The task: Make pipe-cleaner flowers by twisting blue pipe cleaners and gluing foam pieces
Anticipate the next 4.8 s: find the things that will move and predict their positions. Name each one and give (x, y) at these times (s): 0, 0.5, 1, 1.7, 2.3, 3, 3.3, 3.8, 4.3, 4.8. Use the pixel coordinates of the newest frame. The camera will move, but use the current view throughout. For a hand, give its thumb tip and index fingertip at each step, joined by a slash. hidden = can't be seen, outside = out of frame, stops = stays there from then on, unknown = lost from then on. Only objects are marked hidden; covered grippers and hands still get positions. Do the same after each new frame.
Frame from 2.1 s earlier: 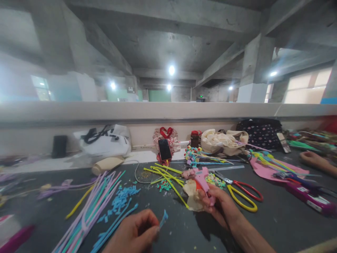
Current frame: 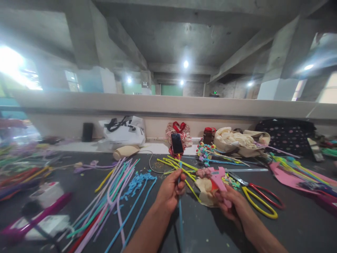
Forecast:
pink hot glue gun: (218, 179) (220, 179) (220, 177) (221, 176) (229, 183) (225, 189) stops
long blue pipe cleaner: (180, 207) (181, 216) (181, 213) stops
left hand: (183, 169)/(182, 174) (190, 180)/(189, 186) (191, 180)/(190, 187) (191, 179)/(189, 187) (191, 179)/(189, 185) (191, 180)/(189, 184) (192, 180)/(189, 184) (193, 181)/(191, 185) stops
right hand: (219, 191)/(219, 195) (220, 192)/(220, 193) (222, 193)/(222, 193) (227, 185)/(224, 194) (225, 190)/(222, 193) (219, 195)/(215, 198) (222, 193)/(214, 198) (221, 195)/(215, 204) unknown

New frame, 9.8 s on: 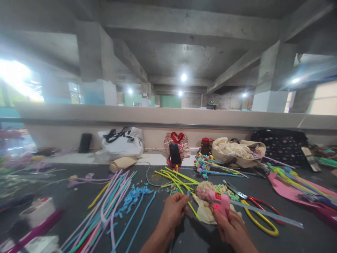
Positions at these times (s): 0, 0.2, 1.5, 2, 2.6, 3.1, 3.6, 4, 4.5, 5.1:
pink hot glue gun: (219, 203) (218, 204) (221, 201) hidden hidden hidden hidden (213, 210) stops
long blue pipe cleaner: (174, 235) (174, 235) (174, 237) (162, 245) hidden hidden hidden (150, 250) (148, 247) (153, 240)
small blue foam piece: hidden hidden hidden hidden hidden hidden hidden (162, 189) (170, 198) (172, 199)
left hand: (190, 196)/(187, 203) (191, 197)/(187, 205) (191, 198)/(187, 204) (183, 196)/(181, 201) (173, 209)/(173, 210) (177, 210)/(178, 208) unknown
right hand: (216, 212)/(223, 236) (215, 212)/(222, 235) (216, 210)/(217, 223) unknown

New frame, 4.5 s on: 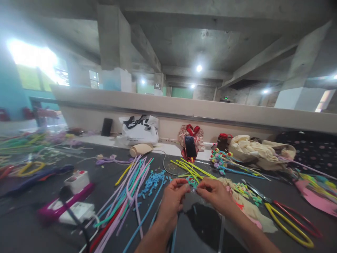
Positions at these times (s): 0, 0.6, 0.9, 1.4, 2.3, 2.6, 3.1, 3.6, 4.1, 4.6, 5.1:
long blue pipe cleaner: (175, 231) (182, 225) (183, 225) (184, 226) (181, 235) (176, 241) stops
small blue foam piece: (194, 189) (196, 190) (198, 192) (199, 194) (208, 192) (207, 195) (205, 198) (203, 201) stops
left hand: (191, 186)/(187, 183) (201, 193)/(192, 185) (203, 196)/(194, 185) (204, 200)/(196, 193) (199, 201)/(201, 205) (204, 203)/(204, 213) (205, 204)/(200, 208) (206, 205)/(202, 211) (203, 204)/(202, 212) (205, 203)/(201, 211) (203, 201)/(199, 211)
right hand: (199, 190)/(199, 195) (200, 195)/(198, 195) (202, 199)/(201, 199) (203, 201)/(202, 202) (210, 192)/(210, 194) (210, 194)/(209, 197) (208, 198)/(207, 199) (205, 201)/(203, 202) stops

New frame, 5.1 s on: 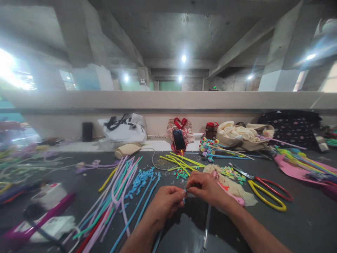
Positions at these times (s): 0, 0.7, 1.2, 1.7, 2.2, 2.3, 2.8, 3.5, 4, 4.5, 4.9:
long blue pipe cleaner: (161, 233) (163, 227) (164, 224) (165, 224) (165, 224) (165, 224) (164, 223) (165, 223) (164, 225) (162, 229) (162, 229)
small blue foam piece: (185, 190) (184, 186) (183, 186) (181, 183) (181, 182) (181, 183) (185, 185) (187, 187) (185, 190) (185, 191) (185, 194)
left hand: (187, 191)/(184, 200) (184, 188)/(185, 193) (184, 189)/(183, 193) (182, 186)/(179, 191) (183, 188)/(186, 185) (183, 188)/(185, 182) (183, 187)/(188, 178) (185, 189)/(189, 182) (185, 194)/(187, 186) (187, 195)/(184, 198) (185, 193)/(183, 199)
right hand: (189, 190)/(187, 192) (189, 181)/(186, 183) (186, 185)/(184, 189) (186, 184)/(184, 188) (188, 176)/(183, 179) (188, 176)/(183, 178) (188, 190)/(182, 184) (186, 195)/(182, 191) (188, 189)/(184, 189) (188, 191)/(185, 191) (187, 193)/(184, 195)

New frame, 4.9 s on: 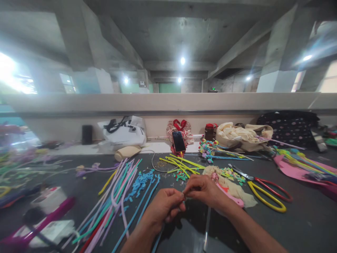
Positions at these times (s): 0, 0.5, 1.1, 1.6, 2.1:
pink hot glue gun: (224, 190) (224, 190) (224, 190) (224, 190) (231, 182)
long blue pipe cleaner: (161, 232) (160, 233) (163, 223) (168, 220) (168, 218)
small blue foam piece: (184, 196) (185, 193) (179, 181) (183, 182) (183, 183)
left hand: (184, 195)/(182, 201) (185, 195)/(181, 198) (180, 187)/(179, 187) (185, 190)/(182, 193) (185, 189)/(182, 193)
right hand: (186, 195)/(184, 197) (192, 186)/(189, 187) (194, 183)/(189, 184) (236, 191)/(235, 194) (230, 183)/(227, 185)

